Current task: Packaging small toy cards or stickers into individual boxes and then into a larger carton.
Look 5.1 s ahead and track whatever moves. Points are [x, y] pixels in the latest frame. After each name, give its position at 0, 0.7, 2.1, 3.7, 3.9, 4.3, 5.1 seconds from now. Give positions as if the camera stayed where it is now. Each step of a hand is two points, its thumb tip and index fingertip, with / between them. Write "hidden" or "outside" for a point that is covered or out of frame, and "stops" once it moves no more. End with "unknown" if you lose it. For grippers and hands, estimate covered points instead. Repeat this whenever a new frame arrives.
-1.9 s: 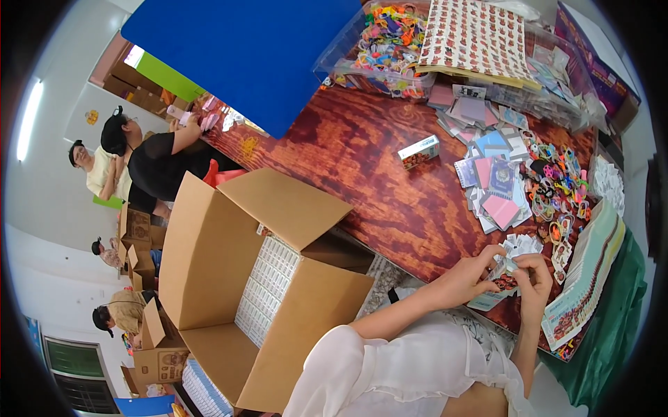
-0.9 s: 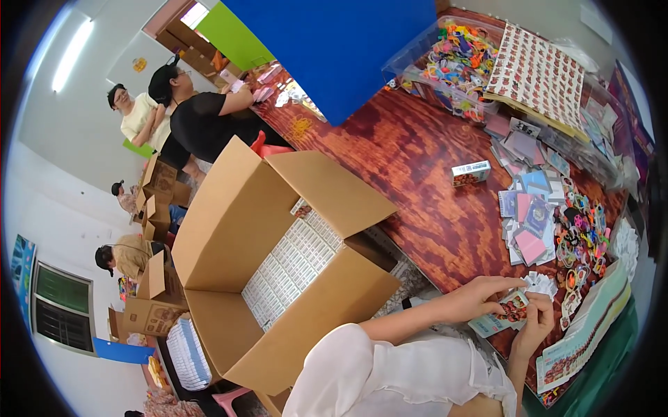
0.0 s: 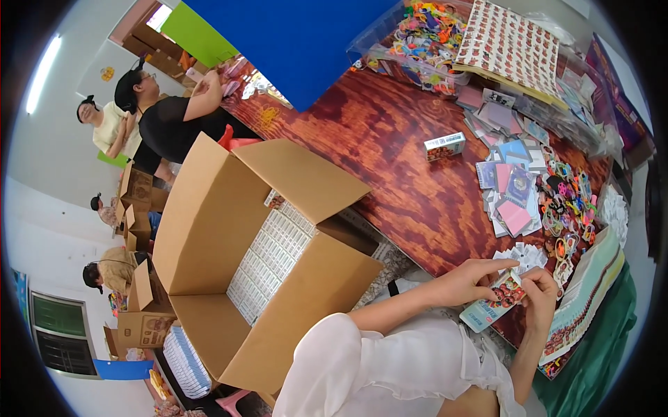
small teal printed toy box: [494, 300] [483, 297] [465, 231] [471, 241] [474, 240] [470, 248] [477, 246]
purple patterned card packet: [519, 186] [519, 186] [518, 189] [484, 241] [487, 240] [479, 247] hidden
left hand: [493, 302]/[517, 262] [474, 293]/[493, 253] [456, 249]/[464, 209] [461, 260]/[470, 224] [463, 258]/[473, 222] stops
right hand: [524, 280]/[524, 281] [506, 276]/[505, 278] [519, 187]/[525, 165] [529, 255]/[536, 253] [534, 257]/[538, 255] [537, 259]/[540, 258] [542, 223]/[543, 226]

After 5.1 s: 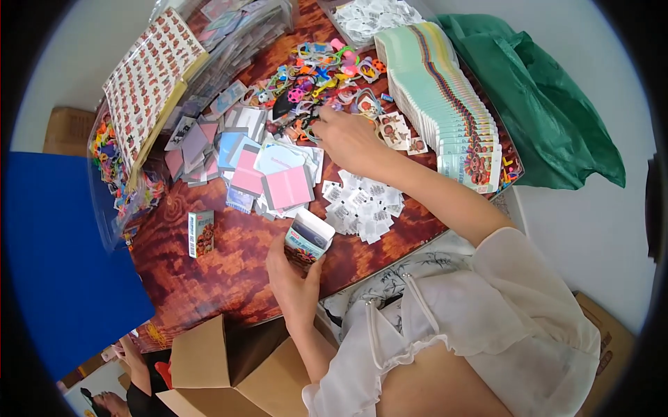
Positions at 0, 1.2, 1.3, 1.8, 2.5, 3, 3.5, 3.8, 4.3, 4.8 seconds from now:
small teal printed toy box: [308, 239] [360, 181] [348, 197] [293, 225] [304, 228] [310, 233] [301, 224] [298, 226] [298, 251] [300, 266]
left hand: [317, 260]/[283, 236] [372, 219]/[345, 175] [365, 231]/[334, 191] [308, 247]/[271, 229] [322, 240]/[282, 223] [331, 241]/[291, 224] [328, 234]/[284, 223] [324, 237]/[279, 224] [287, 338]/[240, 334] [244, 396]/[231, 395]
right hand: [322, 139]/[326, 137] [356, 102]/[353, 109] [342, 102]/[337, 106] [301, 154]/[300, 149] [286, 205]/[280, 200] [306, 212]/[294, 210] [313, 227]/[303, 211] [312, 238]/[311, 230] [313, 246]/[314, 240] [314, 261]/[312, 257]

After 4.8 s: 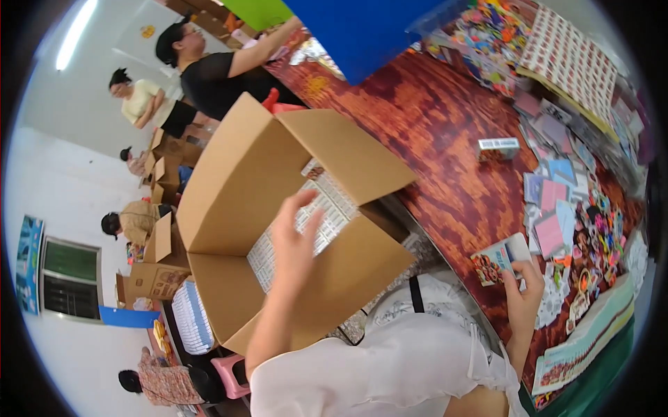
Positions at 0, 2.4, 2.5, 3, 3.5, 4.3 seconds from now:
small teal printed toy box: [499, 261] [488, 257] [489, 256] [499, 258] [426, 273] [307, 164]
left hand: [319, 214]/[312, 196] [477, 282]/[481, 234] [481, 280]/[485, 233] [490, 280]/[495, 233] [418, 304]/[421, 260] [304, 181]/[297, 174]
right hand: [507, 273]/[511, 271] [585, 307]/[590, 280] [538, 281]/[540, 266] [504, 280]/[510, 267] [448, 294]/[448, 279] [305, 188]/[353, 189]

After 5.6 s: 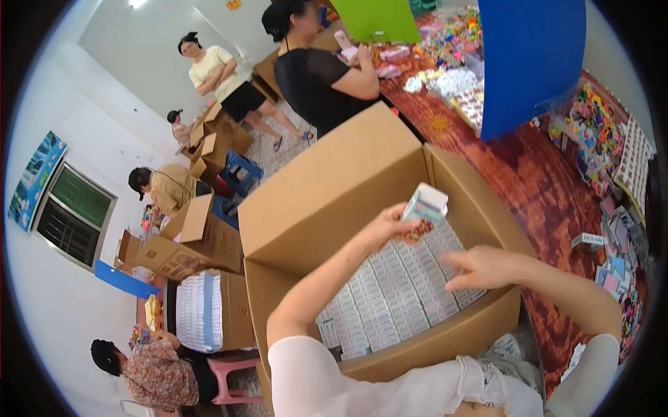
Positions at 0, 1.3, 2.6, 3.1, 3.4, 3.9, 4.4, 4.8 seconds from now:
small teal printed toy box: [423, 211] [601, 235] [590, 305] [589, 320] [583, 314] [568, 331] [568, 331] [566, 320]
left hand: [416, 223]/[422, 212] [583, 265]/[594, 214] [581, 323]/[601, 283] [573, 335]/[590, 295] [562, 333]/[566, 303] [560, 351]/[583, 314] [560, 353]/[578, 317] [559, 343]/[575, 305]
right hand: [448, 290]/[439, 266] [598, 256]/[598, 239] unknown

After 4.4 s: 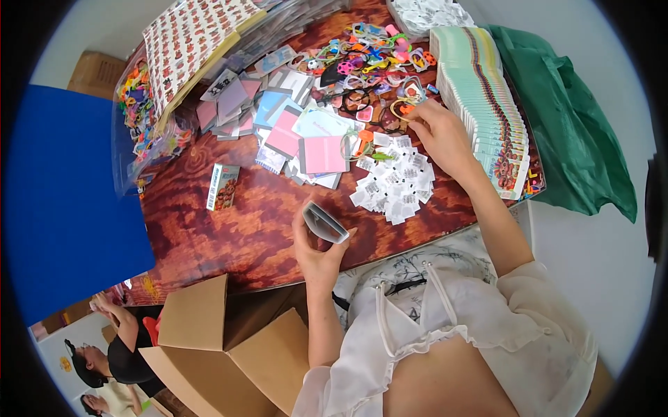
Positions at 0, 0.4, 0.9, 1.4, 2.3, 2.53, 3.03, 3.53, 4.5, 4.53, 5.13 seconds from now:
small teal printed toy box: [325, 223] [311, 221] [284, 216] [301, 209] [292, 221] [290, 224] [300, 218] [325, 210] [311, 218] [311, 219] [318, 222]
small white barcode label: hidden hidden hidden hidden [417, 156] [420, 158] [411, 171] [361, 161] [324, 222] [326, 223] hidden
left hand: [355, 231]/[312, 201] [342, 228]/[297, 202] [311, 217]/[270, 203] [323, 217]/[285, 195] [321, 227]/[276, 208] [318, 230]/[273, 211] [326, 228]/[283, 206] [342, 223]/[304, 204] [333, 216]/[289, 205] [334, 216]/[288, 205] [347, 214]/[296, 205]
right hand: [413, 123]/[415, 119] [428, 119]/[430, 117] [441, 129]/[438, 116] [440, 114]/[442, 109] [419, 163]/[422, 157] [422, 159]/[427, 155] [412, 176]/[414, 169] [359, 172]/[360, 161] [334, 221]/[327, 219] [340, 219]/[333, 216] [377, 204]/[378, 203]

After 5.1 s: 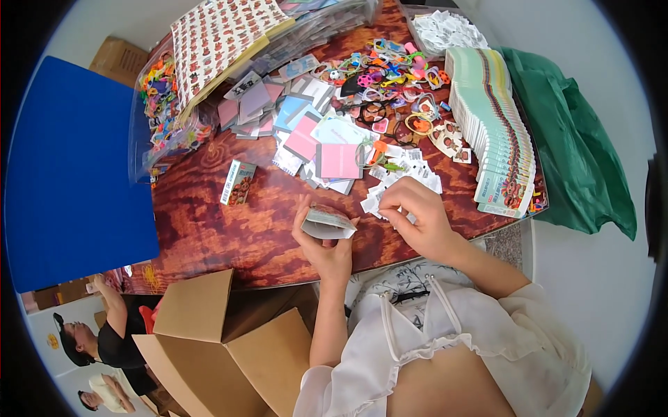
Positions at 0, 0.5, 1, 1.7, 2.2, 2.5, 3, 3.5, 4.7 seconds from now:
small teal printed toy box: [328, 225] [335, 211] [374, 212] [246, 177] [195, 189] [186, 181] [191, 205] [205, 254] [235, 283]
left hand: [356, 220]/[308, 206] [365, 221]/[322, 204] [374, 232]/[347, 200] [183, 225]/[181, 228] [186, 231]/[189, 261] [188, 191]/[176, 212] [184, 216]/[187, 225] [165, 230]/[164, 232] [225, 287]/[217, 284]
right hand: [387, 211]/[387, 209] [380, 221]/[384, 210] [388, 207]/[383, 193] [258, 178]/[254, 160] [192, 184]/[179, 176] [190, 179]/[170, 167] [195, 200]/[172, 184] [213, 256]/[196, 250] [243, 285]/[230, 277]

